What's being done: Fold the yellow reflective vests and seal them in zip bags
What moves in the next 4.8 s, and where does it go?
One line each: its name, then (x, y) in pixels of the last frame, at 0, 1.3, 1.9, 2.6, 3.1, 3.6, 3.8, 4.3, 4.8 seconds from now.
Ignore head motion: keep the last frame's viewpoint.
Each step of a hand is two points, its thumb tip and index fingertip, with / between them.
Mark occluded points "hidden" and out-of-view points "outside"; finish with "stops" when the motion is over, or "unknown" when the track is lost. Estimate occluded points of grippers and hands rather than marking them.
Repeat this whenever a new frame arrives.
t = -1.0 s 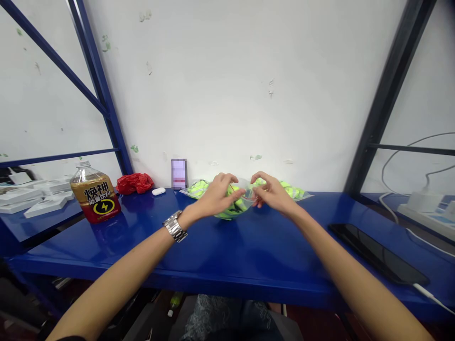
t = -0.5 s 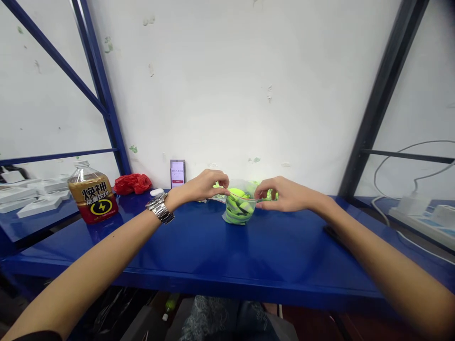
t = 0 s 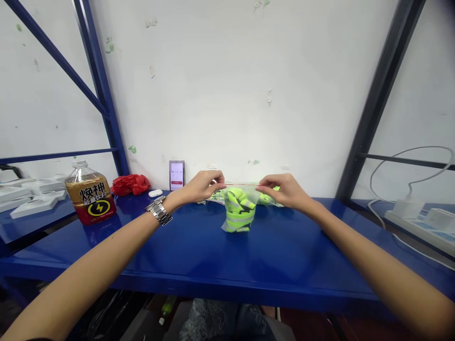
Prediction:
zip bag packed with a folded yellow vest: (239, 209) (240, 215) stops
left hand: (226, 186)/(223, 188) (216, 195)/(228, 183) (227, 195)/(222, 198) (226, 195)/(222, 197) (225, 194)/(223, 197) (233, 196)/(229, 198) stops
right hand: (257, 189)/(258, 192) (262, 195)/(262, 198) (264, 195)/(264, 199) (265, 196)/(265, 199) (264, 196)/(265, 199) (257, 198)/(257, 200) stops

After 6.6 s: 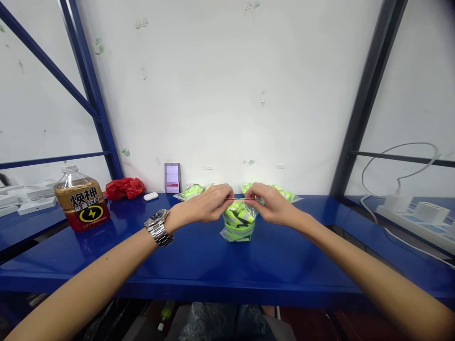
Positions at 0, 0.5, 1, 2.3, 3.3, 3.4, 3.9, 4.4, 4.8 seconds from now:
left hand: (232, 202)/(230, 205) (234, 202)/(232, 205) (236, 202)/(234, 205) (236, 203)/(235, 205) (238, 202)/(237, 205) (239, 202)/(237, 205) (242, 203)/(239, 207) (240, 202)/(239, 204) (243, 204)/(242, 205)

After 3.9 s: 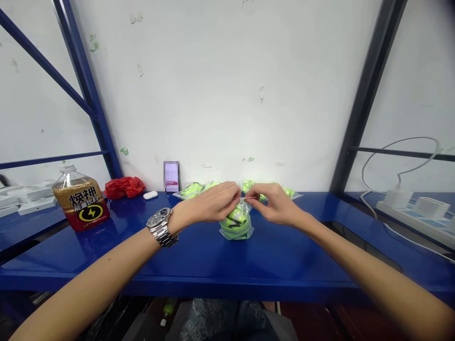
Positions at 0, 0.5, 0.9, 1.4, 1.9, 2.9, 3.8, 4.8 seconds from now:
left hand: (240, 201)/(237, 204) (239, 199)/(237, 202) (242, 201)/(241, 202) (245, 199)/(243, 202) (242, 199)/(243, 200) (242, 198)/(243, 202) (234, 199)/(241, 199) (230, 194)/(235, 199)

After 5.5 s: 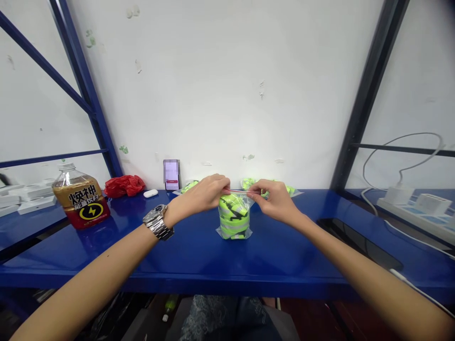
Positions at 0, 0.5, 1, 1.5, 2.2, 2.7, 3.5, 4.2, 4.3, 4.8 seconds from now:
zip bag packed with a folded yellow vest: (235, 215) (236, 215) (238, 215) (232, 185) stops
clear plastic zip bag: hidden hidden hidden hidden (212, 187) (221, 200) stops
yellow reflective strap vest: hidden hidden hidden hidden (212, 186) (219, 198) stops
left hand: (226, 192)/(226, 195) (221, 191)/(219, 194) (220, 192)/(218, 195) (224, 188)/(224, 181) (206, 188)/(210, 187) (225, 213)/(224, 220) (228, 214)/(226, 217) (228, 217)/(225, 218) (227, 216)/(225, 218) (225, 217)/(224, 223)
right hand: (251, 195)/(250, 198) (252, 193)/(252, 197) (253, 195)/(253, 197) (245, 191)/(241, 188) (231, 211)/(234, 214) (227, 210)/(230, 219) (225, 210)/(226, 219) (226, 214)/(226, 220) (225, 214)/(226, 220) (232, 215)/(232, 223)

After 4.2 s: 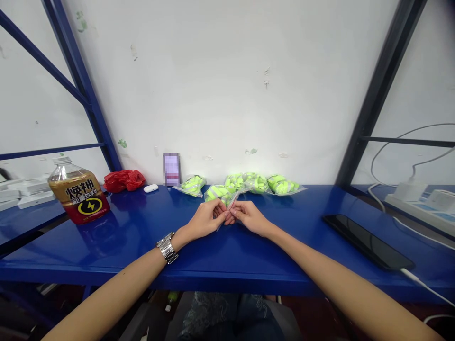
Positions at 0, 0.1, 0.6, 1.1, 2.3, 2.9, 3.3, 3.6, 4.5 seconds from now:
clear plastic zip bag: (220, 196) (220, 196) (221, 197) (223, 199) (223, 208) (227, 212) (214, 201) (207, 198) (214, 197)
yellow reflective strap vest: (218, 194) (218, 194) (219, 195) (221, 197) (220, 208) (228, 212) (235, 206) (241, 203) (249, 211)
left hand: (229, 213)/(226, 214) (229, 212)/(226, 214) (227, 213)/(225, 219) (210, 200)/(209, 205) (202, 192)/(200, 202) (208, 193)/(205, 202) (197, 185)/(197, 194) (185, 183)/(186, 189) (213, 200)/(214, 195)
right hand: (228, 210)/(227, 216) (227, 210)/(227, 216) (234, 211)/(234, 219) (241, 206)/(246, 217) (239, 196)/(242, 207) (234, 203)/(241, 210) (243, 198)/(255, 203) (258, 198)/(265, 201) (265, 200)/(272, 205)

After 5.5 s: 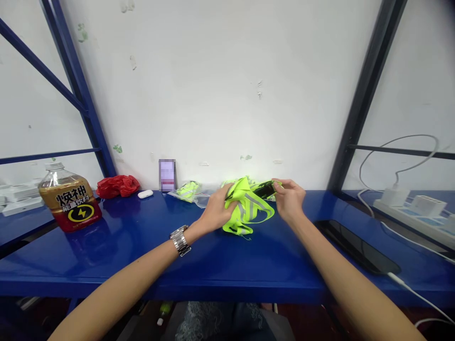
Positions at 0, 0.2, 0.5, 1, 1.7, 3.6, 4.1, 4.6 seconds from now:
yellow reflective strap vest: (244, 205) (238, 204) (232, 199) (227, 193) (243, 206) (253, 153) (233, 191) (235, 202)
left hand: (238, 202)/(237, 185) (229, 195)/(228, 188) (218, 185)/(222, 187) (207, 179)/(214, 176) (240, 223)/(260, 209) (251, 190)/(249, 189) (227, 170)/(225, 166) (231, 174)/(226, 166)
right hand: (272, 184)/(277, 184) (271, 191)/(270, 187) (257, 212)/(251, 208) (242, 206)/(241, 210) (256, 185)/(249, 197) (246, 44)/(253, 80) (221, 210)/(244, 208) (222, 223)/(241, 225)

